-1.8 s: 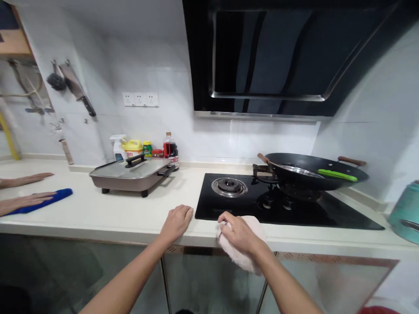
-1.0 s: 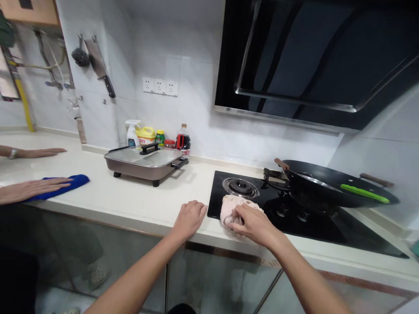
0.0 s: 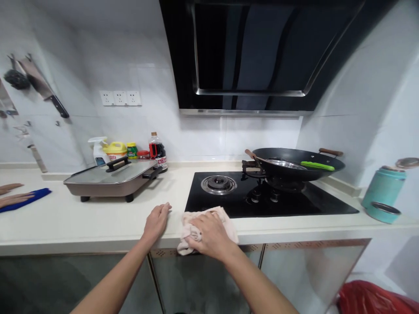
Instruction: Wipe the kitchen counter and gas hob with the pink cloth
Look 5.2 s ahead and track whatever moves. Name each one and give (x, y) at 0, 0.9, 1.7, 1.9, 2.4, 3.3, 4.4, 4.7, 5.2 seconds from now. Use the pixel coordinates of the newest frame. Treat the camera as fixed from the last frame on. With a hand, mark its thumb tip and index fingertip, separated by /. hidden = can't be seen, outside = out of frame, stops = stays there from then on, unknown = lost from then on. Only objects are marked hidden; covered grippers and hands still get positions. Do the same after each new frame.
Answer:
pink cloth: (207, 229) (322, 214) (238, 231) (276, 222) (298, 200) (212, 229) (315, 218) (270, 222) (204, 229)
left hand: (168, 203)/(172, 210) (171, 205)/(173, 210) (176, 207)/(176, 211) (177, 207)/(176, 211) (177, 207)/(176, 213) (175, 207)/(174, 210) (175, 210)/(177, 213) stops
right hand: (187, 240)/(189, 227) (314, 209)/(322, 207) (238, 238)/(238, 224) (278, 220)/(277, 209) (283, 195)/(285, 187) (193, 246)/(195, 231) (305, 218)/(308, 216) (260, 221)/(265, 218) (188, 237)/(190, 225)

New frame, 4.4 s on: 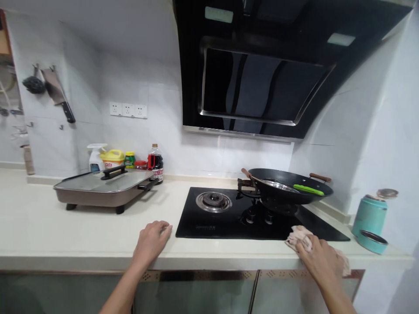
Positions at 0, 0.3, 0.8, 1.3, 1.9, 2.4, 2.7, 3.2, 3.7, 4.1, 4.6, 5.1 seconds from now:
pink cloth: (311, 246) (266, 247) (198, 250) (232, 210) (206, 219) (204, 247) (283, 243) (210, 253) (190, 273) (189, 259) (191, 258) (291, 265)
right hand: (301, 245)/(304, 244) (256, 245)/(261, 242) (180, 259)/(184, 244) (223, 204)/(226, 195) (190, 228)/(196, 221) (201, 259)/(201, 249) (281, 248)/(282, 244) (196, 272)/(199, 259) (188, 264)/(187, 243) (184, 282)/(184, 240) (190, 277)/(187, 243) (297, 272)/(288, 245)

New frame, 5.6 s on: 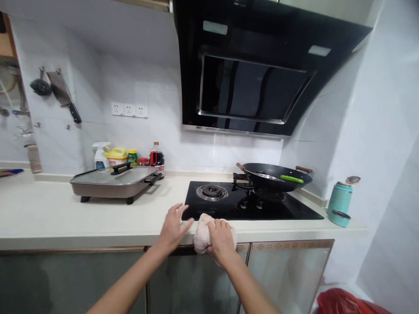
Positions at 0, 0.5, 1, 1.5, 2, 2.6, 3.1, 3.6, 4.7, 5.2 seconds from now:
pink cloth: (211, 235) (213, 238) (226, 237) (149, 243) (88, 247) (222, 238) (196, 240) (183, 225) (162, 203) (180, 191)
left hand: (191, 217)/(189, 206) (218, 254)/(218, 223) (236, 238)/(239, 228) (153, 254)/(163, 226) (89, 254)/(106, 227) (228, 252)/(226, 229) (198, 258)/(202, 230) unknown
right hand: (210, 246)/(209, 226) (251, 228)/(247, 223) (253, 234)/(252, 226) (252, 235)/(252, 227) (250, 234)/(251, 226) (250, 234)/(251, 226) (252, 237)/(251, 227) (250, 237)/(249, 227) (258, 225)/(260, 234) (258, 225)/(258, 232)

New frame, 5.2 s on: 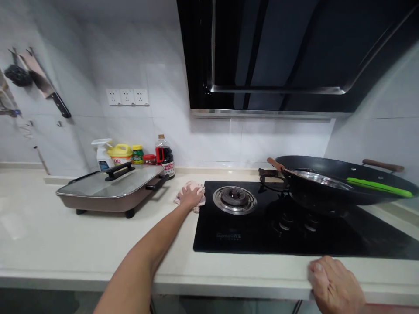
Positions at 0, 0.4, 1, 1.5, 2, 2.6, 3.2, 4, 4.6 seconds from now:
pink cloth: (191, 195) (179, 239) (209, 244) (206, 202) (228, 244) (260, 211) (265, 193) (263, 210) (231, 251)
left hand: (202, 192)/(199, 190) (189, 235)/(190, 227) (220, 244)/(219, 227) (216, 198)/(211, 193) (240, 240)/(240, 230) (273, 208)/(267, 202) (280, 192)/(272, 186) (273, 211)/(272, 208) (240, 257)/(245, 246)
right hand: (314, 266)/(313, 275) (315, 264)/(313, 273) (314, 263)/(311, 272) (315, 263)/(311, 271) (317, 262)/(312, 271) (317, 262)/(311, 270) (316, 264)/(309, 270) (317, 262)/(309, 268) (315, 262)/(308, 267)

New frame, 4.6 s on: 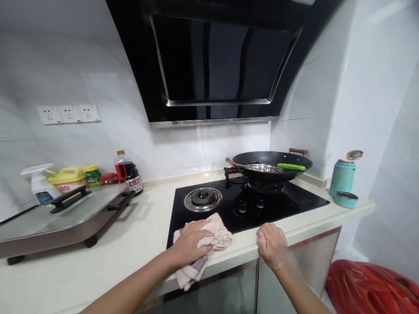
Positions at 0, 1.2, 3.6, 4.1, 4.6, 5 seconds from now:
pink cloth: (202, 245) (236, 244) hidden (271, 199) (254, 216) (235, 236)
left hand: (209, 248)/(214, 237) (244, 244)/(236, 211) (210, 225)/(213, 224) (209, 225)/(211, 225) (211, 224)/(213, 224) (206, 212)/(208, 217)
right hand: (262, 231)/(259, 237) (244, 220)/(239, 214) unknown

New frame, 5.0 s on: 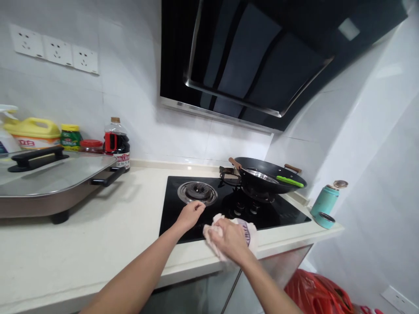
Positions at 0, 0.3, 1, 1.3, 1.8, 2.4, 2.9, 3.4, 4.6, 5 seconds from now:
pink cloth: (230, 236) (212, 204) (214, 218) (200, 248) (292, 241) (251, 251) (170, 273) outside (181, 280) (236, 257)
left hand: (204, 207)/(204, 212) (193, 197)/(195, 201) (189, 191)/(192, 195) (190, 194)/(191, 199) (192, 197)/(192, 202) (192, 203)/(192, 208) (42, 255)/(45, 258) outside/(0, 267) outside (73, 260)/(74, 254)
right hand: (211, 229)/(215, 230) (209, 190)/(210, 193) (202, 214)/(203, 209) (196, 262)/(191, 256) (286, 234)/(282, 229) (236, 238)/(238, 240) (142, 264)/(150, 261) outside (188, 282)/(178, 270) (241, 266)/(238, 250)

